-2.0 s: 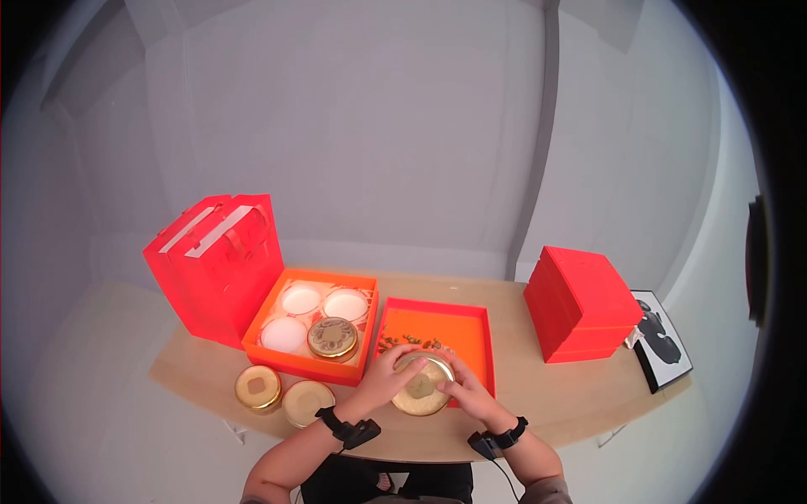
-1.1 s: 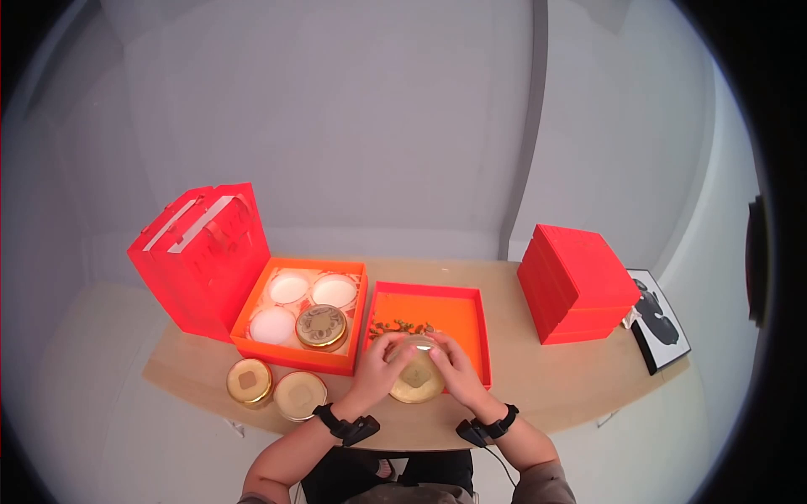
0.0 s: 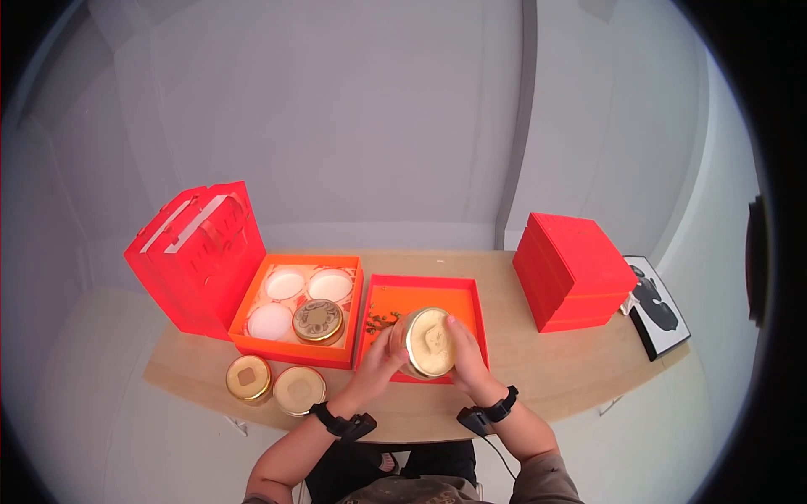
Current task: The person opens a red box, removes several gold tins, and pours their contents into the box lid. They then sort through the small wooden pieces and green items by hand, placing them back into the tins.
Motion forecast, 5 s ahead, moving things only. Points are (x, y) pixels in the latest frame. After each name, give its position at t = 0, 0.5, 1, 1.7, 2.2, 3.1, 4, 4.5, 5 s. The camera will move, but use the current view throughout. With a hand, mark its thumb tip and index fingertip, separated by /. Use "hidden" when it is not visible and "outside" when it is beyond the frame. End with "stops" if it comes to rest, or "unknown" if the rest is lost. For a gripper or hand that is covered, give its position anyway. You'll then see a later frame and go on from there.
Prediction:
round gold tin with clear lid: (425, 343) (403, 349) (402, 347) (401, 354) (397, 360) (480, 336) (535, 351) stops
round gold tin: (319, 324) (319, 324) (319, 324) (319, 324) (319, 324) (319, 324) (323, 321) (326, 321) (325, 306)
clear lid with gold rim: (318, 319) (318, 319) (318, 319) (318, 319) (318, 319) (318, 319) (322, 317) (325, 318) (325, 302)
bunch of small round wooden slices: (318, 320) (318, 320) (318, 320) (318, 320) (318, 320) (318, 320) (322, 318) (329, 319) (326, 304)
left hand: (413, 353)/(402, 323) (382, 335)/(402, 321) (375, 333)/(397, 318) (381, 333)/(410, 326) (377, 347)/(403, 333) (407, 325)/(406, 306) (325, 323)/(301, 298) (336, 344)/(326, 296) (329, 328)/(321, 279)
right hand: (450, 317)/(434, 316) (410, 339)/(414, 313) (397, 378)/(409, 311) (394, 392)/(403, 321) (390, 398)/(401, 324) (501, 322)/(495, 311) (547, 337)/(546, 337) stops

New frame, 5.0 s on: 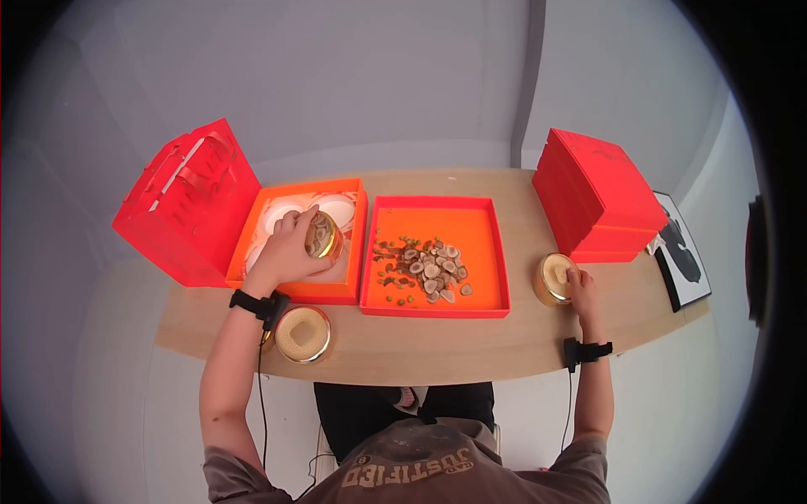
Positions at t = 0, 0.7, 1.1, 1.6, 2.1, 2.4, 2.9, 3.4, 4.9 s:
round gold tin: (319, 238) (444, 262) (448, 258) (439, 265) (463, 252) (459, 249) (457, 237) (451, 247) (449, 260)
clear lid with gold rim: (319, 234) (440, 256) (446, 253) (425, 223) (369, 246) (385, 259) (386, 259) (378, 247) (403, 251)
bunch of small round wooden slices: (320, 236) (445, 258) (452, 254) (453, 251) (463, 245) (445, 271) (431, 292) stops
left hand: (328, 263)/(314, 208) (441, 294)/(445, 223) (452, 289)/(447, 223) (441, 250)/(420, 196) (341, 229)/(381, 221) (359, 237)/(401, 241) (356, 239)/(401, 238) (336, 237)/(392, 218) (434, 274)/(389, 221)
right hand: (571, 268)/(573, 272) (467, 246)/(431, 246) (473, 245)/(435, 241) (463, 253)/(434, 246) (469, 256)/(474, 236) (465, 261)/(480, 227) (469, 266)/(475, 218) (461, 273)/(466, 225) (470, 257)/(456, 250)

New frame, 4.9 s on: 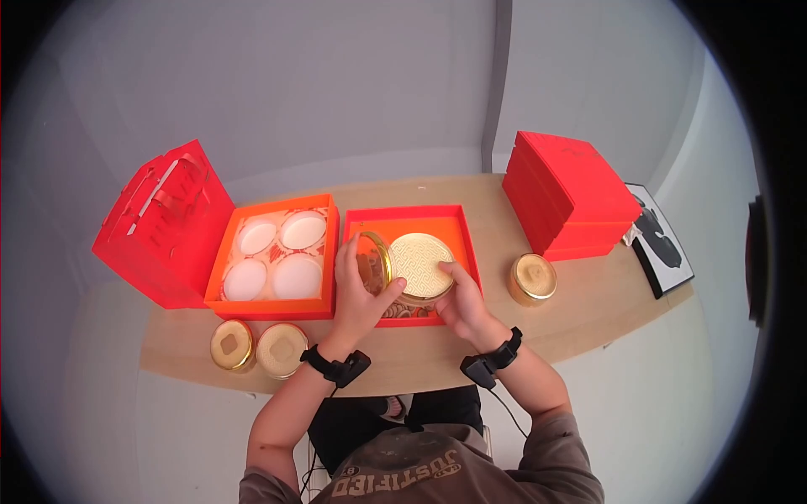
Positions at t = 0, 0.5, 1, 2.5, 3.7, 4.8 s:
round gold tin: (419, 268) (422, 267) (422, 264) (413, 281) (403, 355) (413, 401)
clear lid with gold rim: (372, 263) (366, 260) (366, 258) (410, 278) (403, 355) (415, 419)
left hand: (404, 284)/(358, 234) (394, 275)/(349, 235) (395, 276)/(345, 231) (421, 315)/(418, 245) (386, 347)/(375, 321) (405, 433)/(392, 382)
right hand: (439, 264)/(426, 258) (444, 264)/(434, 248) (452, 253)/(435, 244) (439, 260)/(407, 258) (421, 358)/(412, 319) (440, 425)/(426, 370)

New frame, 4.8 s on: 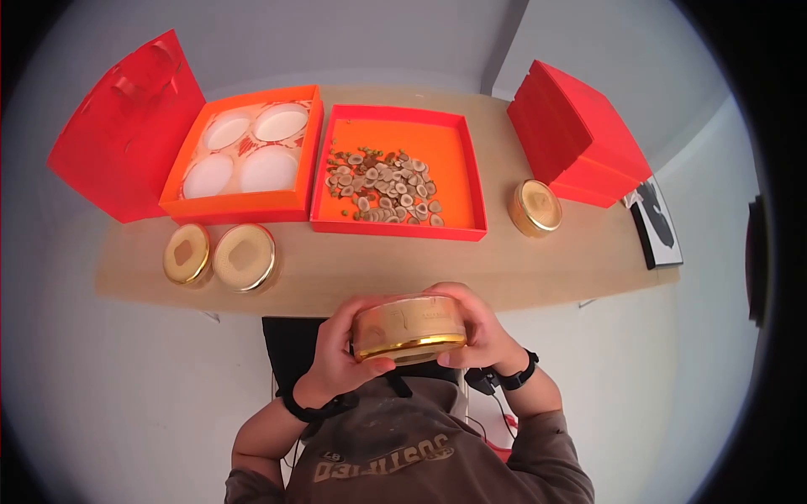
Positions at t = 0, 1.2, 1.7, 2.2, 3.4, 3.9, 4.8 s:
round gold tin: (409, 325) (570, 221) (556, 208) (551, 206) (551, 197) stops
clear lid with gold rim: (411, 350) (580, 219) (566, 201) (560, 199) (557, 193) stops
left hand: (396, 369)/(380, 299) (332, 282)/(330, 259) (345, 278)/(334, 259) (354, 282)/(340, 260) (360, 281)/(348, 258) (364, 283)/(353, 259) (363, 287)/(353, 270)
right hand: (436, 360)/(425, 287) (597, 231)/(583, 233) (585, 209)/(575, 218) (582, 207)/(570, 215) (408, 175)/(408, 167) (371, 181)/(376, 177) (440, 180)/(437, 157)

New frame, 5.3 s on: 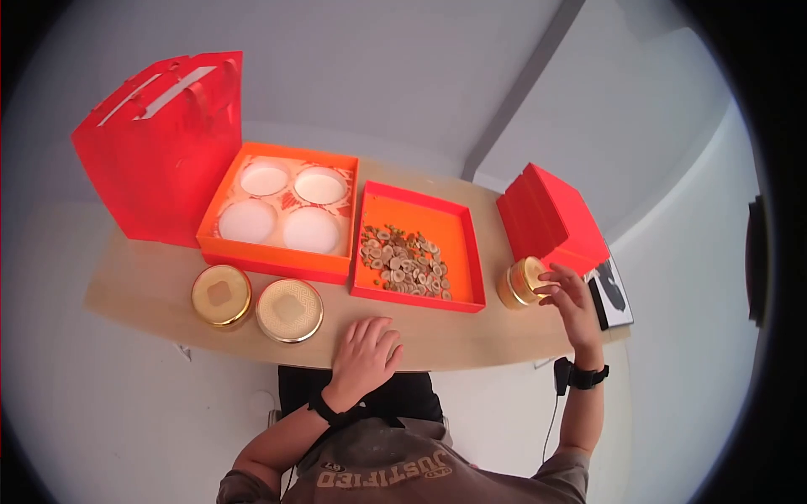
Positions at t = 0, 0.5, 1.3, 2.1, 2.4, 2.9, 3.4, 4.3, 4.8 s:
bunch of small round wooden slices: (407, 265) (407, 265) (391, 259) (397, 266) (395, 262) (386, 268) (391, 264) (389, 264) (388, 258)
bunch of small green pieces: (386, 238) (386, 238) (376, 231) (398, 246) (404, 245) (399, 253) (395, 253) (395, 255) (394, 239)
right hand: (553, 289)/(549, 266) (505, 274)/(498, 257) (404, 264)/(393, 230) (433, 259)/(422, 255) (419, 271)/(414, 270) (381, 270)/(365, 230) (428, 270)/(422, 258) (403, 244)/(398, 227) (393, 288)/(374, 268)

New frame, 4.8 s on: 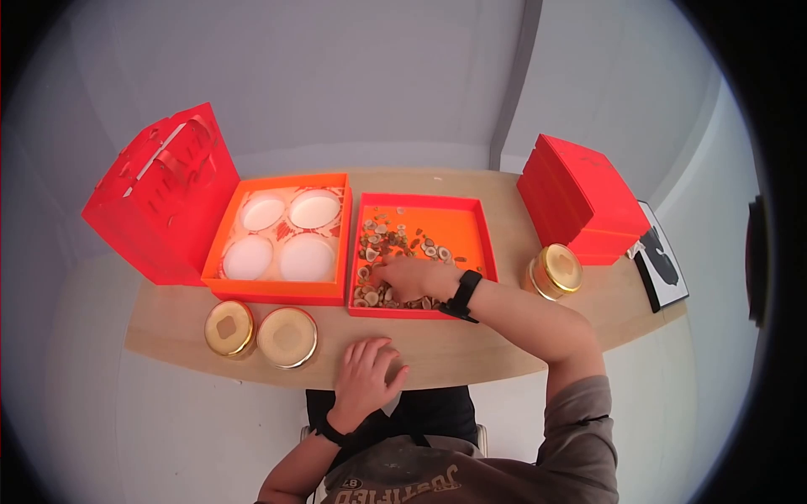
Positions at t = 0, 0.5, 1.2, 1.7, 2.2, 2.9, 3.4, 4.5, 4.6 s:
round gold tin: (289, 338) (289, 338) (289, 338) (289, 338) (289, 338) (287, 335) (309, 344) (396, 321) (395, 321)
clear lid with gold rim: (288, 336) (288, 336) (288, 336) (288, 336) (288, 336) (286, 334) (309, 343) (383, 322) (358, 309)
bunch of small round wooden slices: (395, 270) (394, 270) (395, 274) (394, 272) (415, 271) stops
bunch of small green pieces: (397, 249) (398, 247) (399, 257) (402, 248) (410, 262) stops
right hand: (396, 302)/(375, 284) (389, 292)/(369, 285) (430, 303)/(414, 279) (395, 294)/(379, 284) (423, 321)/(419, 308) (406, 349)/(398, 332) (390, 372)/(379, 357) (426, 298)/(373, 293) (428, 297)/(376, 292)

